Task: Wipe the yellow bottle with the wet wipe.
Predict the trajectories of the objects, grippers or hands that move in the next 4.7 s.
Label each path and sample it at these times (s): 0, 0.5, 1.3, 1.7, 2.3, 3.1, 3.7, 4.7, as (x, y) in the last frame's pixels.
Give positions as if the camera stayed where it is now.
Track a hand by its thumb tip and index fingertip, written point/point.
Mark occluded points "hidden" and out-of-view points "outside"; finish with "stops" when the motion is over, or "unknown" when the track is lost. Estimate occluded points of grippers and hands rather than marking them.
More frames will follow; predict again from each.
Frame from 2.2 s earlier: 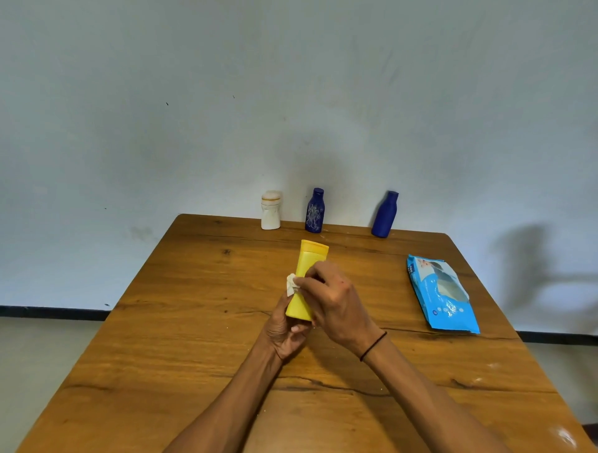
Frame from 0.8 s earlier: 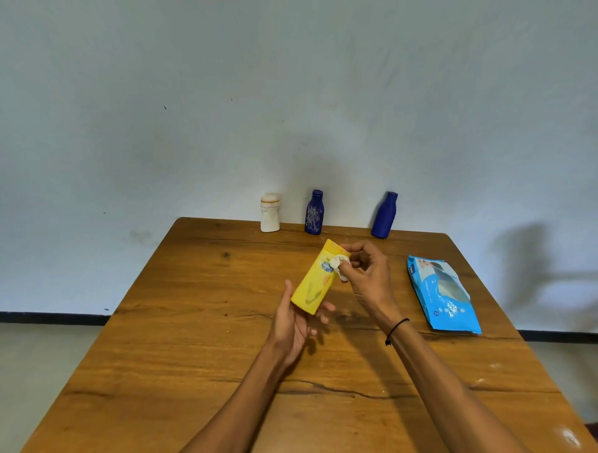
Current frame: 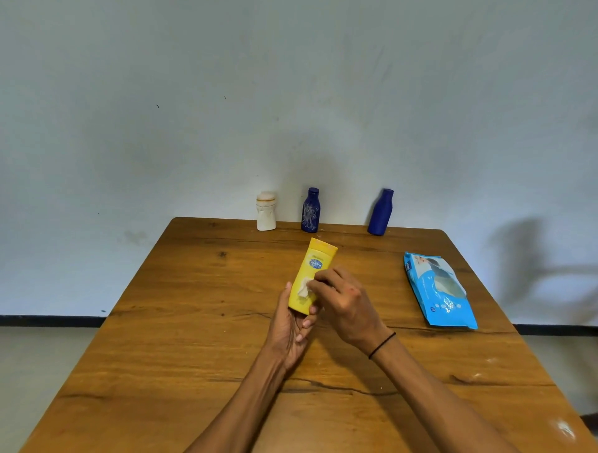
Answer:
crumpled white wet wipe: (305, 289) (294, 284) (294, 286) (293, 298) (295, 302) (294, 296) (327, 257) (324, 289)
left hand: (293, 284)/(317, 290) (299, 287)/(319, 294) (287, 286)/(318, 287) (281, 285)/(315, 290) (286, 285)/(315, 290) (294, 281)/(311, 291) (306, 295)/(321, 291) (304, 290)/(316, 283)
right hand: (313, 294)/(313, 284) (304, 290)/(304, 282) (309, 298)/(304, 284) (308, 303)/(300, 297) (309, 307)/(301, 300) (304, 312)/(298, 304) (332, 262)/(332, 256) (314, 294)/(320, 290)

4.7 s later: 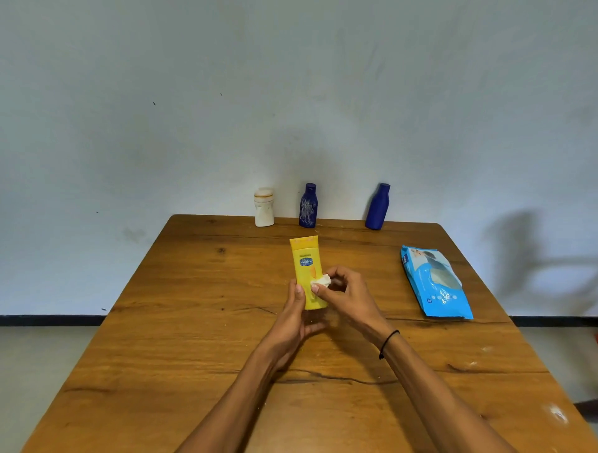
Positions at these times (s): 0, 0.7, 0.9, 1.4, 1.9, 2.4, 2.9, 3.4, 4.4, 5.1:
yellow lotion bottle: (308, 273) (293, 276) (289, 276) (288, 279) (278, 273) (290, 277) (309, 290) (313, 292) (317, 281) (318, 297)
crumpled white wet wipe: (322, 282) (323, 285) (323, 284) (316, 295) (321, 288) (335, 274) (313, 271) (312, 271) (325, 266) (322, 270)
left hand: (302, 283)/(314, 276) (283, 262)/(290, 270) (278, 263)/(285, 271) (274, 268)/(283, 277) (263, 262)/(274, 272) (276, 266)/(287, 276) (301, 272)/(314, 283) (307, 269)/(319, 270) (321, 284)/(317, 278) (314, 277)/(318, 278)
right hand: (312, 287)/(318, 282) (315, 285)/(315, 286) (316, 285)/(319, 289) (308, 298)/(315, 311) (315, 287)/(318, 298) (333, 272)/(338, 253) (317, 270)/(316, 267) (322, 276)/(316, 258) (327, 264)/(328, 264) (328, 279)/(327, 268)

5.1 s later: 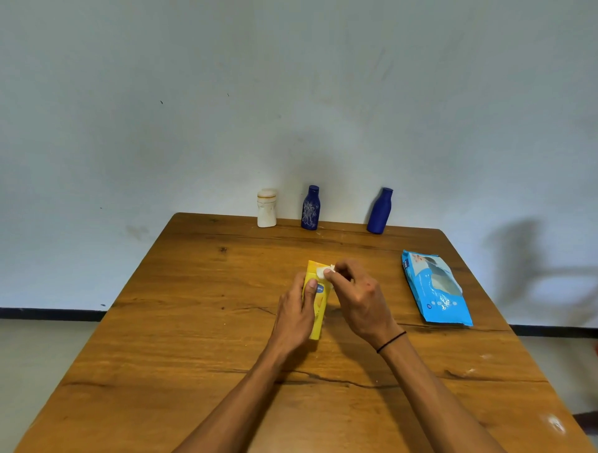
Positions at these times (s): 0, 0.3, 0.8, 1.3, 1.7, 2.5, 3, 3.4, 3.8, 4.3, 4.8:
yellow lotion bottle: (319, 299) (322, 299) (323, 292) (316, 290) (312, 299) (313, 301) (311, 303) (311, 307) (307, 304) (297, 302) (300, 298)
crumpled white wet wipe: (323, 272) (317, 271) (335, 280) (326, 267) (323, 276) (323, 277) (313, 262) (310, 277) (298, 316) (292, 322) (295, 321)
left hand: (315, 278)/(319, 280) (321, 280)/(322, 275) (308, 268)/(318, 263) (330, 276)/(308, 251) (321, 280)/(315, 255) (314, 278)/(322, 259) (302, 279)/(331, 296) (290, 280)/(334, 301) (275, 279)/(320, 283) (286, 277)/(317, 276) (289, 274)/(316, 273)
right hand: (329, 281)/(328, 270) (324, 279)/(323, 270) (338, 272)/(339, 268) (328, 266)/(331, 263) (328, 266)/(329, 267) (329, 266)/(330, 269) (320, 262)/(319, 262) (316, 279)/(312, 272) (303, 312)/(296, 305) (299, 317)/(294, 316) (300, 317)/(295, 317)

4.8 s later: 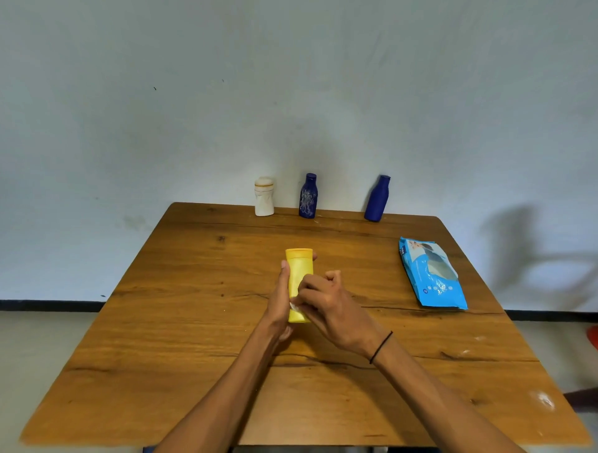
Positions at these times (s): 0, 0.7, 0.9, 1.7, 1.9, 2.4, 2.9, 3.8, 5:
yellow lotion bottle: (298, 284) (300, 279) (301, 276) (302, 275) (307, 277) (298, 281) (312, 275) (311, 277) (302, 269)
crumpled white wet wipe: (293, 305) (314, 292) (308, 282) (301, 287) (304, 281) (296, 281) (309, 255) (309, 245) (304, 284)
left hand: (287, 261)/(314, 260) (282, 257)/(308, 259) (284, 253)/(307, 258) (287, 252)/(302, 266) (294, 254)/(301, 239) (293, 250)/(318, 264) (303, 263)/(324, 262) (300, 265)/(318, 271) (291, 253)/(304, 264)
right hand: (298, 302)/(294, 302) (321, 294)/(317, 289) (313, 284)/(311, 281) (310, 287)/(306, 281) (312, 282)/(309, 276) (303, 282)/(300, 280) (319, 257)/(317, 251) (316, 245)/(316, 244) (315, 284)/(312, 284)

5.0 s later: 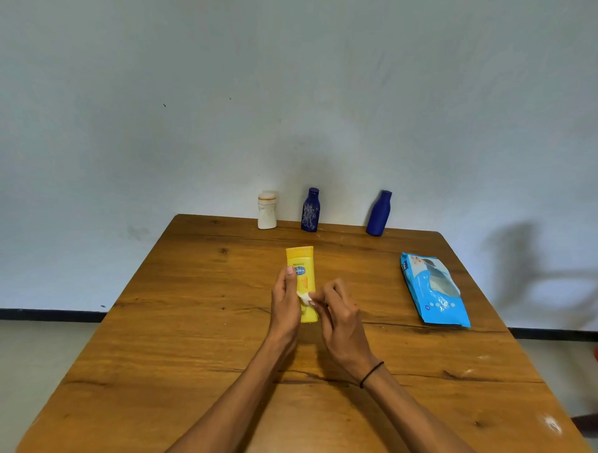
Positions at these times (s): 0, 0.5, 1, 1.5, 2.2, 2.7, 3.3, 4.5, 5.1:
yellow lotion bottle: (304, 283) (304, 282) (309, 286) (307, 285) (314, 289) (319, 290) (307, 281) (290, 278) (304, 288)
crumpled white wet wipe: (306, 299) (312, 272) (318, 289) (319, 287) (320, 282) (329, 267) (300, 292) (308, 299) (309, 271)
left hand: (293, 267)/(306, 278) (293, 264)/(309, 271) (300, 268)/(313, 277) (298, 267)/(312, 273) (306, 270)/(316, 282) (310, 271)/(316, 258) (304, 262)/(316, 273) (271, 262)/(298, 260) (290, 267)/(307, 277)
right hand: (317, 298)/(314, 298) (322, 272)/(318, 268) (326, 283)/(324, 284) (326, 286)/(326, 278) (328, 282)/(326, 279) (332, 267)/(330, 263) (311, 298)/(308, 289) (315, 300)/(312, 296) (317, 274)/(315, 272)

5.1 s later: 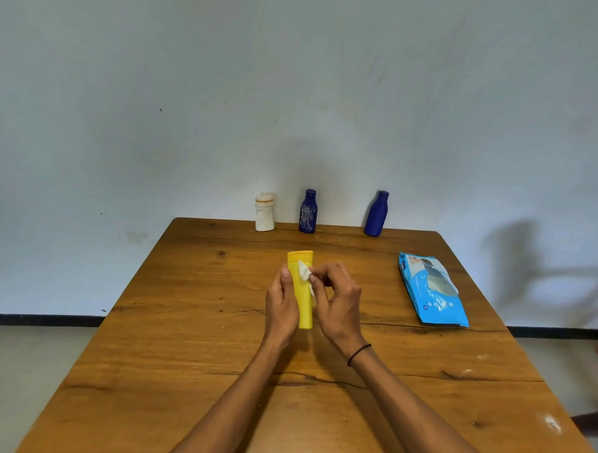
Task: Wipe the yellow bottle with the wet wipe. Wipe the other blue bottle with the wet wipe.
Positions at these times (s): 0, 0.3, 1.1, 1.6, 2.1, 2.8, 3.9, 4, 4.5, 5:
yellow lotion bottle: (301, 290) (303, 287) (295, 276) (282, 273) (291, 273) (293, 275) (331, 219) (337, 217) (349, 214) (348, 213)
crumpled white wet wipe: (305, 273) (314, 254) (308, 276) (300, 304) (317, 289) (326, 280) (335, 258) (340, 256) (342, 252) (343, 252)
left hand: (286, 269)/(304, 279) (318, 279)/(309, 256) (289, 262)/(300, 265) (271, 263)/(285, 270) (290, 266)/(291, 265) (288, 270)/(294, 267) (330, 218)/(327, 207) (337, 218)/(334, 206) (346, 215)/(345, 205) (344, 224)/(342, 214)
right hand: (313, 275)/(311, 274) (318, 260)/(317, 260) (312, 279)/(310, 281) (312, 302)/(309, 304) (324, 291)/(322, 292) (332, 286)/(331, 287) (340, 260)/(339, 259) (345, 256)/(344, 255) stops

